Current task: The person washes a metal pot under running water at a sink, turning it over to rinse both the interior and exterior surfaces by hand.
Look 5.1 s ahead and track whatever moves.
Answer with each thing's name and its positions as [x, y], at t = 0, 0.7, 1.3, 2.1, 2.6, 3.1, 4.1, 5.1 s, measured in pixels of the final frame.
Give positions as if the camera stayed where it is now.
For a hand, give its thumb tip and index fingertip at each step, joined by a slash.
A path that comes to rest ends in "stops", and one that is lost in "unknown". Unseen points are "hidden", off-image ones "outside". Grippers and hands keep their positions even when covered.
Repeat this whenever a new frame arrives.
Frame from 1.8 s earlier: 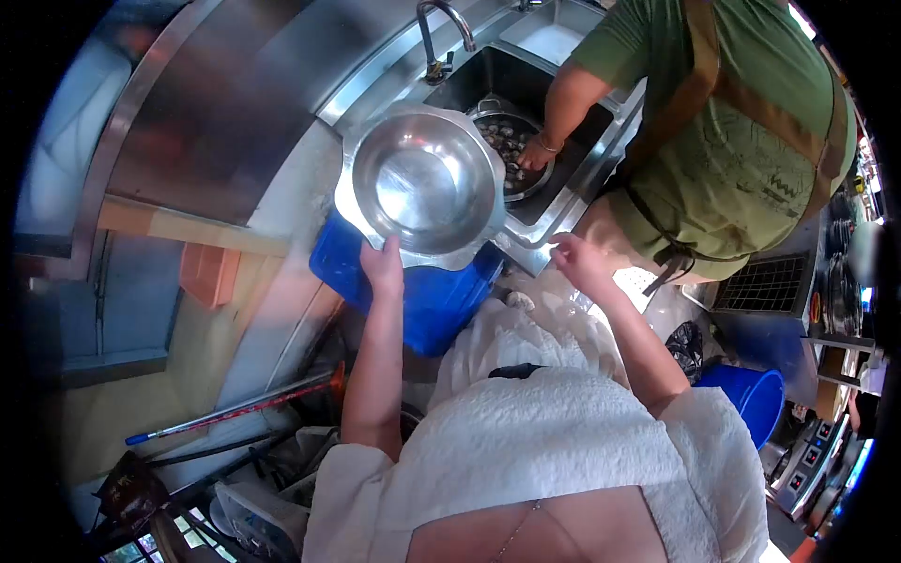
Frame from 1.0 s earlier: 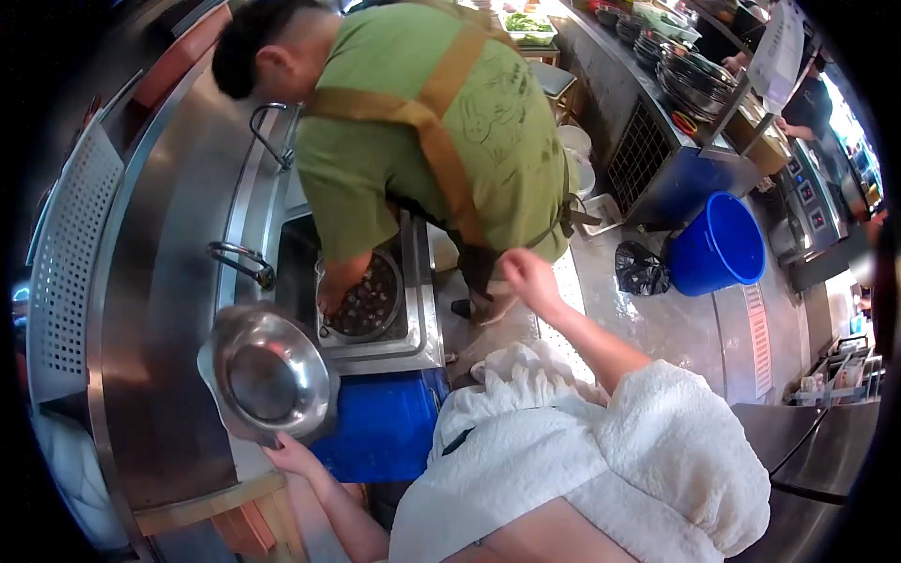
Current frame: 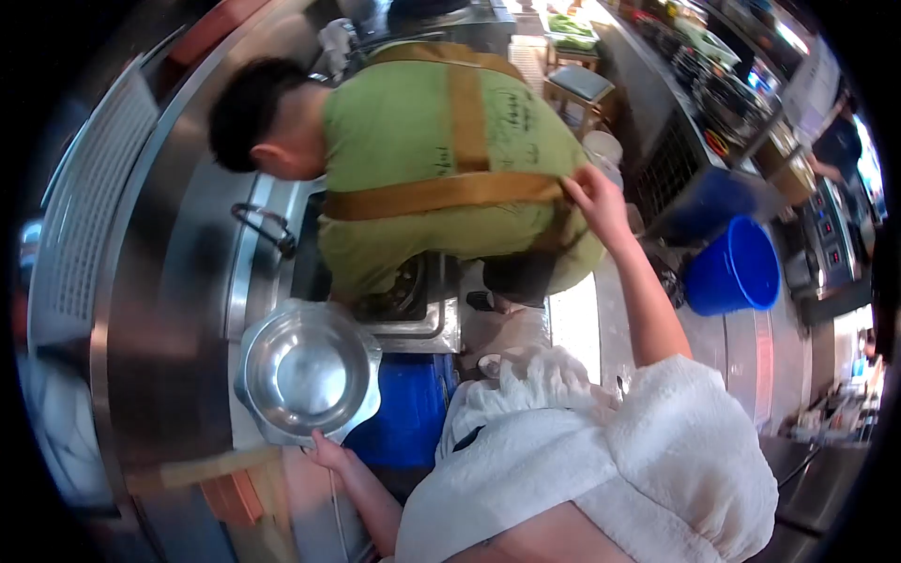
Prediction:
steel pot with scalloped rim: [307, 372] [311, 381] [322, 379] [335, 384] [335, 375] [323, 358] stops
left hand: [314, 429]/[305, 428] [318, 431]/[310, 430] [327, 427]/[323, 430] [341, 433]/[337, 430] [335, 423]/[331, 421] [326, 411]/[322, 407] [324, 418]/[318, 419] [330, 409]/[318, 410]
right hand: [566, 184]/[576, 183] [611, 217]/[618, 214] [522, 343]/[534, 338] [505, 367]/[511, 360] [601, 171]/[588, 154] [633, 175]/[631, 166] [389, 377]/[361, 368] [381, 407]/[374, 403]

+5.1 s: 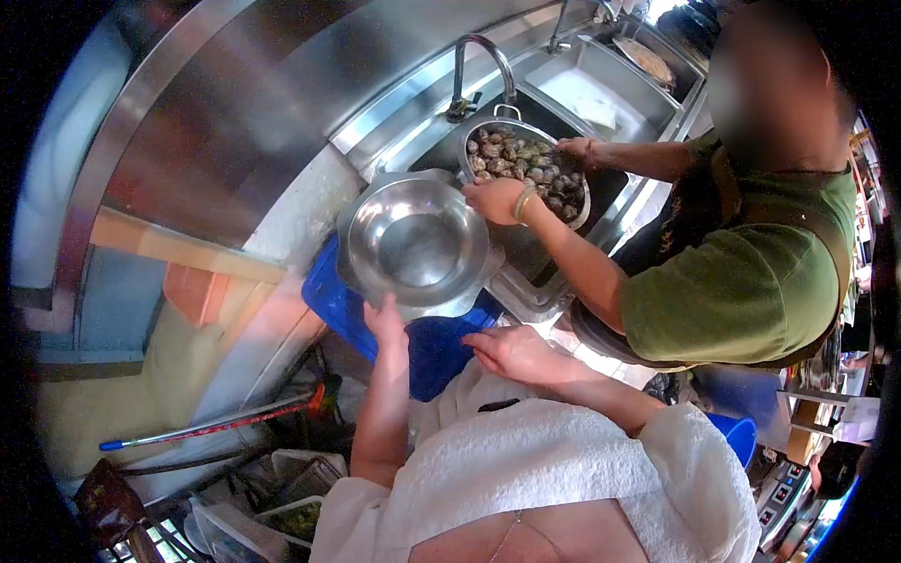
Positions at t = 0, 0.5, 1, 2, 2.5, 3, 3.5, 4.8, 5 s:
steel pot with scalloped rim: [415, 245] [418, 244] [417, 247] [416, 245] [415, 244] [427, 248] [451, 254] stops
left hand: [389, 292]/[374, 282] [391, 293]/[378, 284] [389, 298]/[375, 288] [386, 295]/[373, 285] [387, 294]/[375, 285] [391, 293]/[378, 283] [414, 298]/[402, 287] [421, 302]/[413, 292] [419, 299]/[411, 289]
right hand: [481, 353]/[475, 342] [486, 354]/[480, 343] [483, 356]/[477, 346] [486, 340]/[479, 324] [482, 340]/[476, 325] [516, 310]/[512, 298] [546, 317]/[545, 304] [530, 340]/[527, 327] [527, 336]/[523, 322]

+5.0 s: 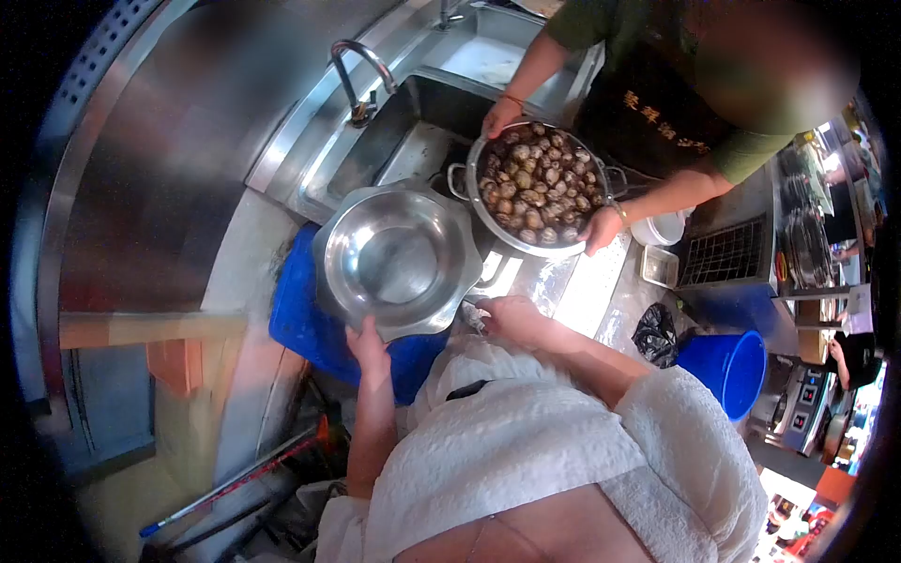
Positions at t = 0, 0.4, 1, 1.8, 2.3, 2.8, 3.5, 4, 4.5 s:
steel pot with scalloped rim: [397, 260] [386, 264] [382, 217] [402, 183] [398, 166] [450, 165] [399, 148] [452, 139] [426, 108]
left hand: [371, 315]/[362, 306] [364, 318]/[355, 309] [359, 271]/[348, 266] [378, 217]/[370, 215] [363, 208]/[359, 204] [387, 200]/[391, 209] [351, 195]/[347, 193] [403, 168]/[401, 169] [432, 145]/[424, 145]
right hand: [487, 321]/[480, 308] [453, 245]/[453, 242] [377, 104]/[371, 92] [367, 150]/[376, 157] [446, 126]/[447, 121] [489, 111]/[499, 113] [455, 125]/[455, 117] [498, 102]/[502, 84] [433, 98]/[420, 116]

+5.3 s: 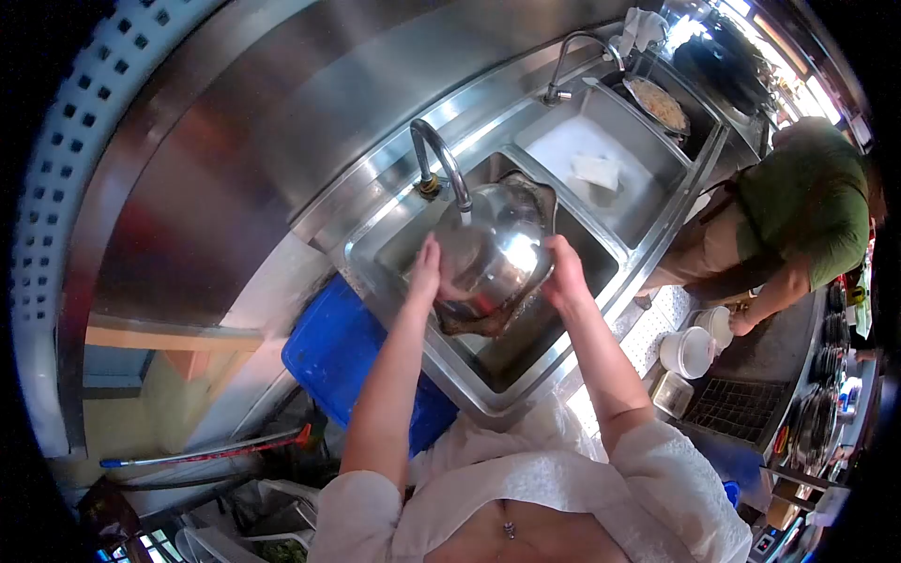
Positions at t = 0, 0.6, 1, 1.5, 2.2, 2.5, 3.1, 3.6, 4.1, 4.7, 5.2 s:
steel pot with scalloped rim: [491, 253] [459, 265] [463, 280] [492, 262] [445, 272] [490, 254] [476, 257] [487, 250] [473, 273] [493, 266] [493, 267]
left hand: [431, 241]/[434, 240] [389, 266]/[401, 264] [419, 279]/[428, 281] [447, 271]/[455, 265] [387, 305]/[399, 293] [429, 289]/[438, 287] [444, 272]/[455, 272] [412, 283]/[421, 289] [428, 278]/[430, 267] [419, 259]/[436, 258] [463, 245]/[468, 256]
right hand: [547, 238]/[537, 241] [528, 254]/[524, 263] [492, 220]/[487, 232] [469, 281]/[467, 261] [507, 235]/[503, 243] [554, 216]/[548, 223] [489, 246]/[492, 226] [549, 230]/[544, 226] [540, 274]/[547, 269] [555, 232]/[557, 242] [500, 255]/[502, 243]

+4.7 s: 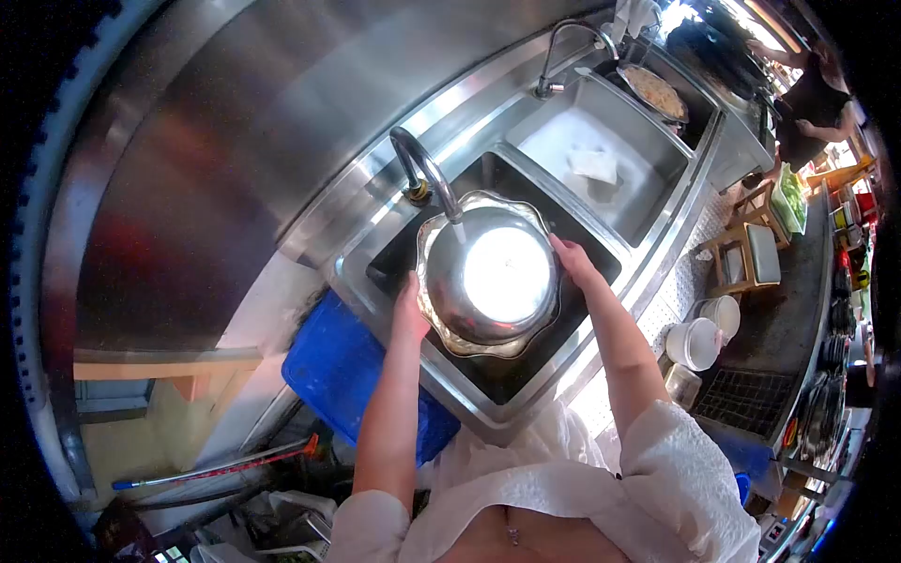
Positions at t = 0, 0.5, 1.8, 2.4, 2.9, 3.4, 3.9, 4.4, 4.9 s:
steel pot with scalloped rim: [489, 274] [488, 278] [519, 292] [443, 260] [525, 306] [482, 333] [475, 324] [468, 316] [512, 342]
left hand: [410, 273]/[428, 270] [455, 256]/[462, 266] [444, 302]/[448, 307] [382, 297]/[371, 282] [457, 326]/[461, 323] [427, 361]/[417, 339] [422, 357]/[412, 331] [420, 354]/[409, 323] [463, 431]/[497, 405]
right hand: [553, 234]/[556, 244] [494, 266]/[496, 252] [576, 246]/[581, 242] [512, 255]/[517, 252] [586, 277]/[593, 281] [458, 224]/[456, 196] [429, 195]/[429, 194] [487, 242]/[490, 240] [537, 313]/[550, 283]

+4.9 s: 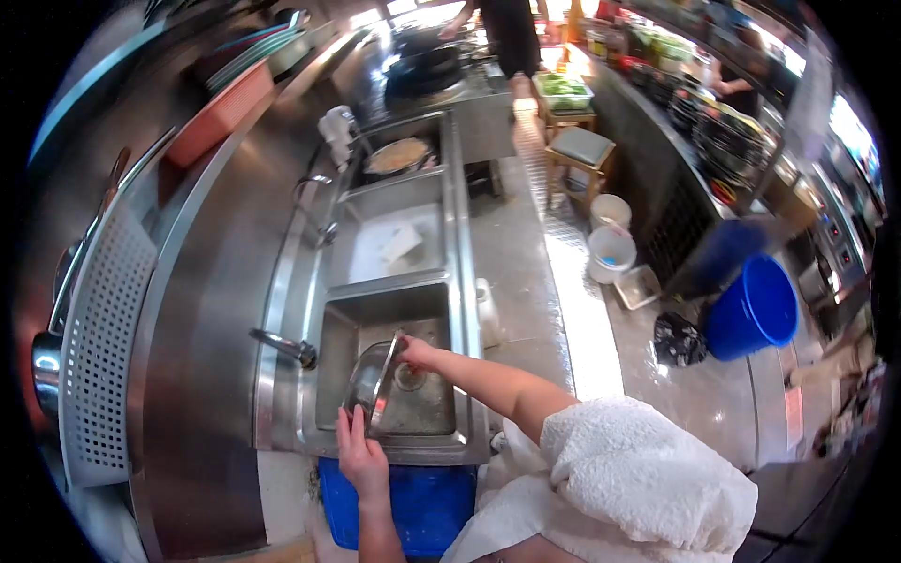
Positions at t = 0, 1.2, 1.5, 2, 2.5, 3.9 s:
steel pot with scalloped rim: [373, 383] [447, 324] [439, 317] [456, 290] [431, 355] [498, 215]
left hand: [364, 442]/[356, 410] [432, 416]/[417, 379] [430, 394]/[416, 350] [464, 370]/[444, 338] [449, 433]/[427, 405] [491, 260]/[486, 257]
right hand: [395, 360]/[393, 338] [526, 302]/[511, 264] [600, 314]/[592, 291] [601, 64]/[595, 51] [665, 340]/[660, 338] [624, 252]/[629, 244]

